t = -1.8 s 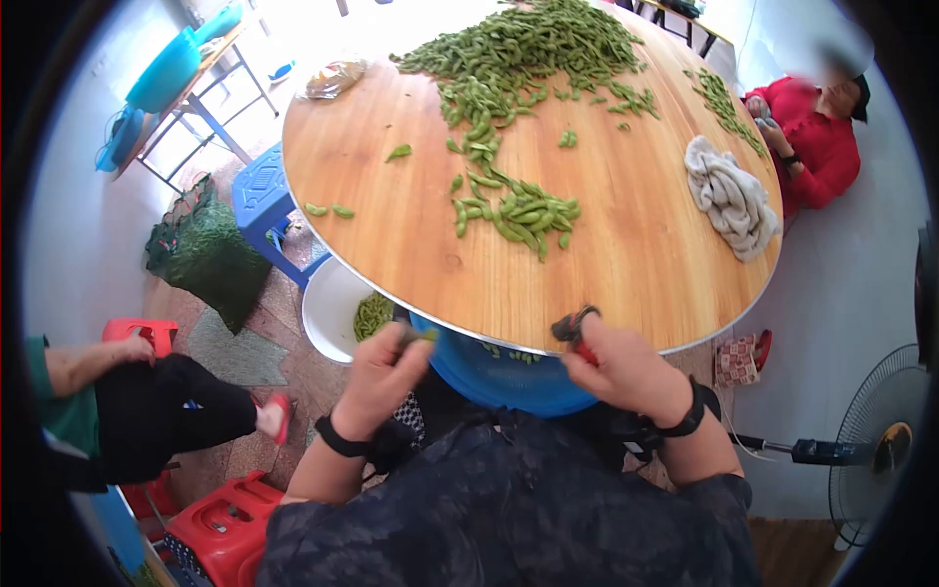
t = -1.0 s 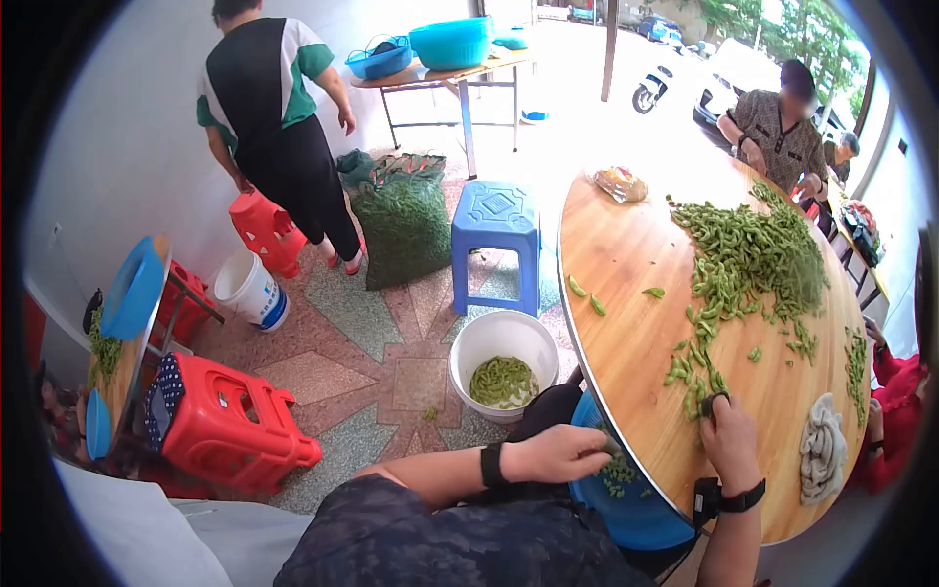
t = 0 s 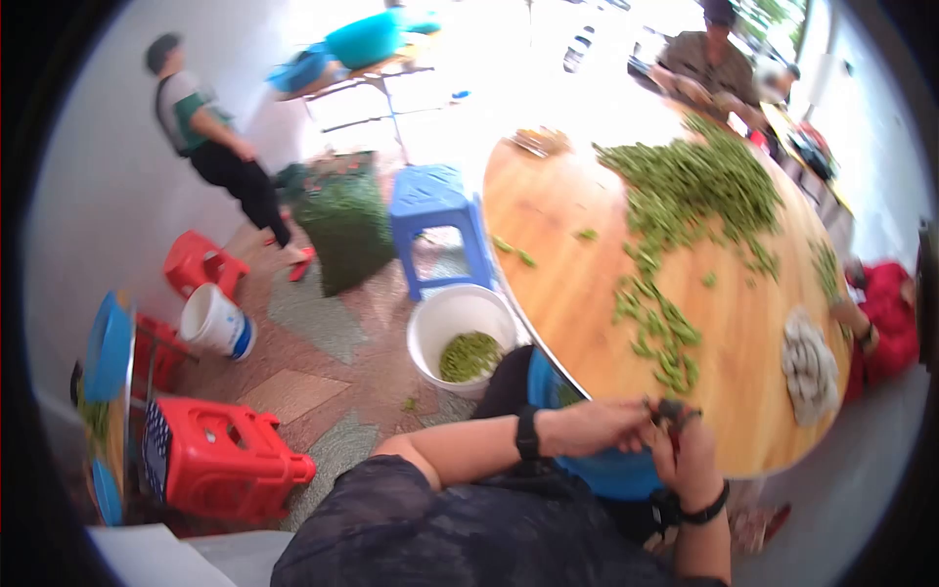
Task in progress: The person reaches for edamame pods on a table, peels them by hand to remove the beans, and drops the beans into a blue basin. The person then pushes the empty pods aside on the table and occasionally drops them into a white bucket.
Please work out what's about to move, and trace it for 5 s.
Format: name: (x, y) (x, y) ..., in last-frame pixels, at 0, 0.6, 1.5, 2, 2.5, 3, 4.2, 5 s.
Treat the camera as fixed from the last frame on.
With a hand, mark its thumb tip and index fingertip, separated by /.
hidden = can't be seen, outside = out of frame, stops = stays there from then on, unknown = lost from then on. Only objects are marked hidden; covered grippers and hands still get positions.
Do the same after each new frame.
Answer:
small red-handled knife: (665, 426) (665, 449) (653, 476) (650, 479) (648, 452) (650, 457) (677, 465) (629, 395)
green edamame pod: (656, 412) (653, 401) (643, 429) (641, 429) (623, 443) (627, 442) (655, 447) (539, 387)
left hand: (649, 407)/(655, 426) (647, 413)/(641, 425) (629, 425)/(627, 447) (632, 418)/(619, 440) (616, 446)/(595, 456) (624, 443)/(615, 453) (595, 452)/(601, 456) (532, 394)/(532, 399)
right hand: (662, 431)/(658, 404) (661, 417)/(656, 411) (649, 439)/(642, 436) (651, 435)/(647, 436) (634, 448)/(641, 435) (633, 451)/(638, 447) (663, 458)/(667, 451) (613, 392)/(623, 380)

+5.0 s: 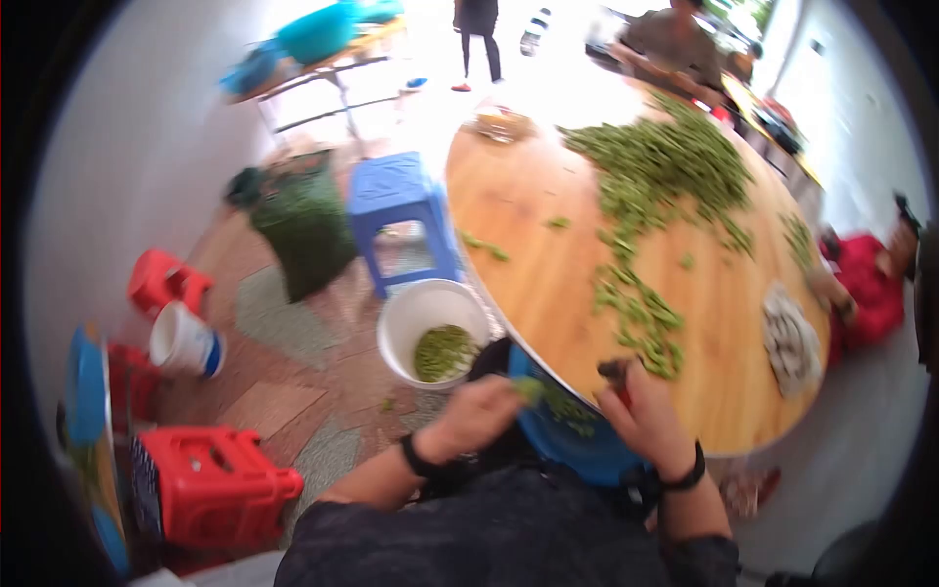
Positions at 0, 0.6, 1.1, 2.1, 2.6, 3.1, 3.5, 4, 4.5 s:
small red-handled knife: (622, 392) hidden hidden (650, 429) (647, 445) (644, 443) (650, 477) (640, 486) (643, 461)
green edamame pod: hidden hidden (627, 409) (630, 418) (626, 430) (623, 432) (631, 442) (629, 430) (608, 450)
left hand: (520, 397)/(520, 401) (492, 382)/(502, 370) (619, 393)/(615, 423) (623, 431)/(623, 432) (613, 442)/(602, 439) (615, 438)/(600, 435) (620, 446)/(615, 462) (618, 430)/(605, 448) (605, 437)/(592, 461)
right hand: (606, 390)/(614, 376) (609, 305)/(616, 290) (642, 421)/(646, 415) (648, 430)/(639, 427) (642, 441)/(632, 437) (638, 439)/(629, 430) (638, 448)/(627, 445) (638, 440)/(631, 435) (623, 455)/(631, 445)

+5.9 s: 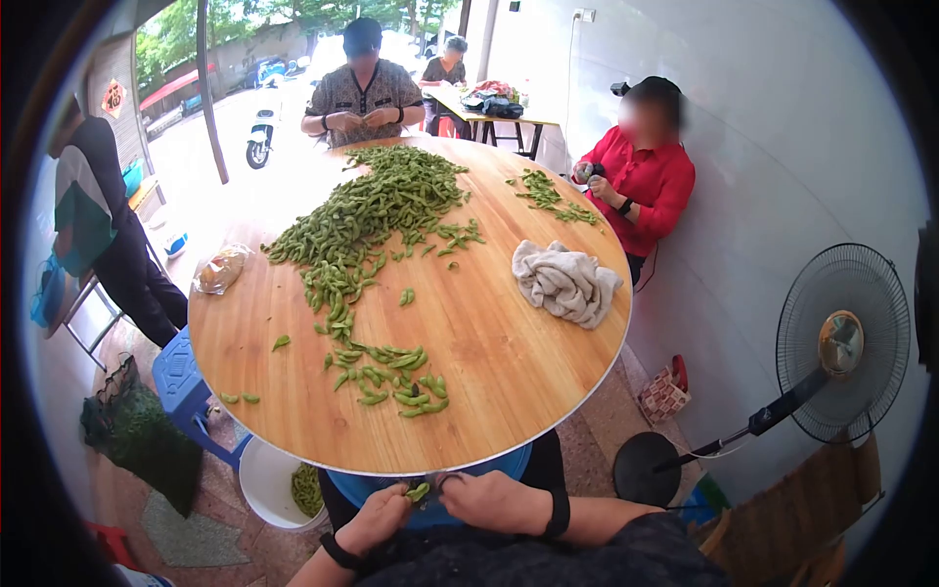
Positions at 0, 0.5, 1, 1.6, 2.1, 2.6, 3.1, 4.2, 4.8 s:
small red-handled knife: hidden hidden hidden hidden hidden hidden (518, 420) (470, 481) (481, 497)
green edamame pod: (418, 492) (439, 485) (429, 498) hidden hidden hidden hidden hidden hidden
left hand: (407, 501)/(413, 505) (427, 499)/(428, 501) (417, 514)/(421, 502) (361, 426)/(341, 385) (428, 395)/(418, 375) (381, 372)/(381, 361) (413, 412)/(415, 399) (430, 471)/(421, 477) (427, 476)/(433, 498)
right hand: (450, 502)/(448, 493) (448, 491)/(459, 478) (444, 507)/(450, 487) (490, 440)/(494, 424) (501, 430)/(504, 417) (503, 419)/(502, 407) (484, 383)/(478, 379) (446, 466)/(444, 459) (445, 471)/(436, 472)

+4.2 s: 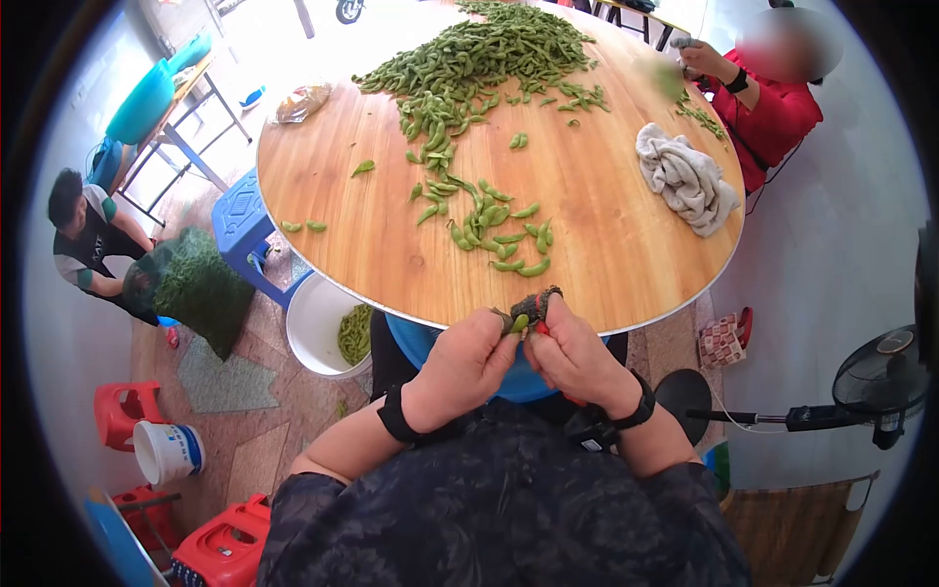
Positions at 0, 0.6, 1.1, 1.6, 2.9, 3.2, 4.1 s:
small red-handled knife: (555, 360) (565, 384) (583, 378) (598, 374) hidden (570, 381) (562, 379)
green edamame pod: (519, 323) (529, 342) (521, 313) (550, 332) (542, 331) (535, 321) (520, 331)
left hand: (513, 337)/(500, 342) (509, 342)/(507, 370) (543, 313)/(527, 312) (548, 329)/(545, 343) (541, 362)/(530, 360) (525, 339)/(527, 361) (519, 349)/(516, 349)
right hand: (533, 335)/(533, 326) (534, 341)/(523, 339) (540, 319)/(550, 306) (556, 323)/(551, 334) (553, 340)/(554, 343) (542, 320)/(534, 331) (526, 336)/(526, 340)

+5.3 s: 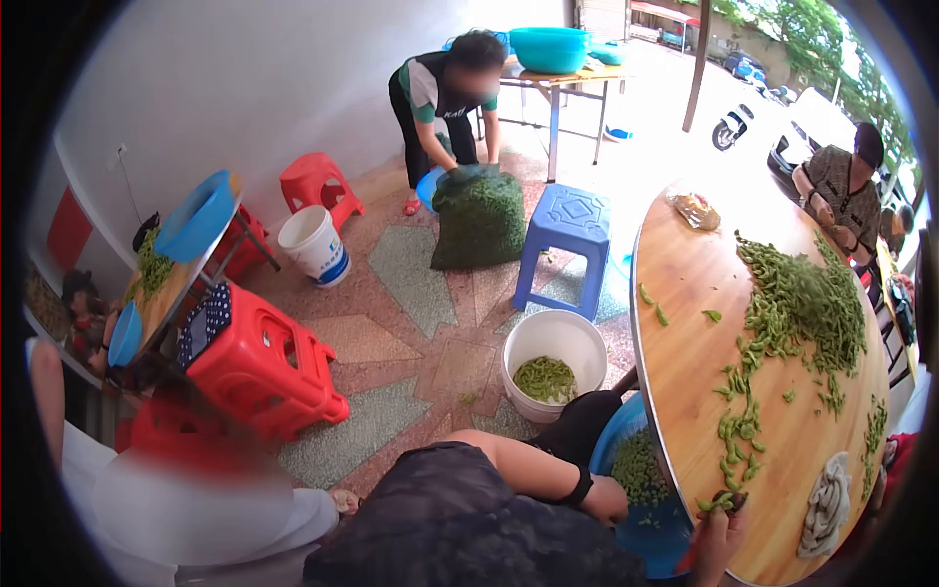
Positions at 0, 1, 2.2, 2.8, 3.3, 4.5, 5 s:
small red-handled knife: hidden (793, 531) (769, 478) (749, 515) (729, 546) (693, 562) (672, 559)
green edamame pod: hidden hidden hidden (718, 500) (723, 521) (704, 523) (692, 510)
left hand: (605, 530)/(605, 517) (687, 515)/(697, 506) (715, 470)/(706, 484) (708, 508)/(695, 513) (706, 530)/(694, 531) (690, 532)/(678, 530) (688, 517)/(673, 517)
right hand: (714, 507)/(713, 505) (790, 522)/(793, 522) (756, 477)/(769, 464) (748, 526)/(748, 519) (730, 533)/(726, 532) (713, 527)/(708, 525) (694, 521)/(692, 519)

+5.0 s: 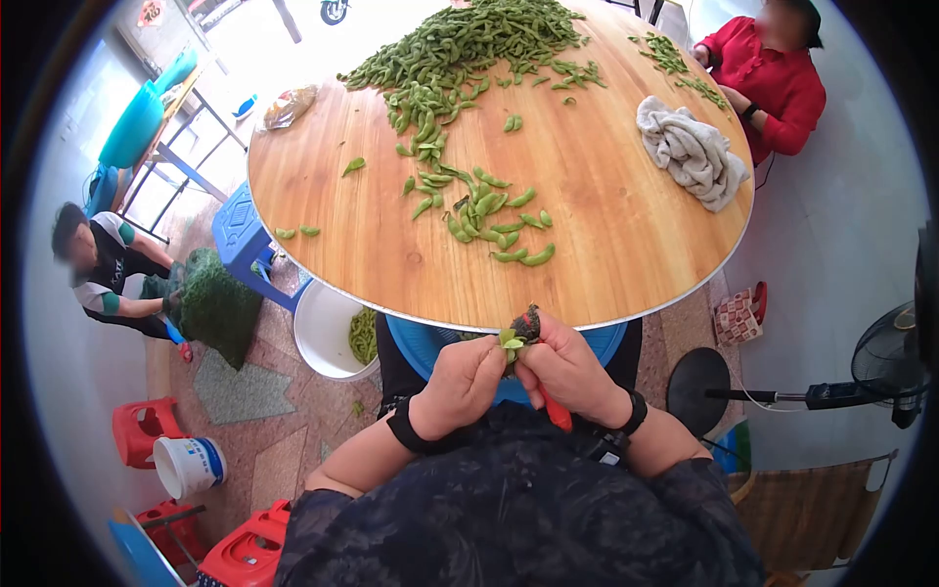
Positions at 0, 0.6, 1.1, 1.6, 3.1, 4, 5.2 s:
small red-handled knife: (552, 402) hidden hidden hidden (555, 343) (559, 353) (565, 391)
green edamame pod: (509, 343) (496, 373) (481, 368) hidden hidden hidden hidden
green edamame pod: (538, 257) (538, 257) (538, 257) hidden (529, 333) (523, 341) (527, 333)
left hand: (510, 356)/(504, 364) (493, 384)/(489, 393) (469, 387)/(462, 393) (353, 348)/(349, 351) (519, 359)/(506, 361) (517, 358)/(505, 358) (523, 352)/(505, 347)
right hand: (524, 349)/(518, 351) (509, 388)/(526, 366) (526, 364)/(522, 352) (547, 265)/(542, 254) (545, 352)/(539, 344) (552, 354)/(555, 337) (539, 339)/(533, 341)

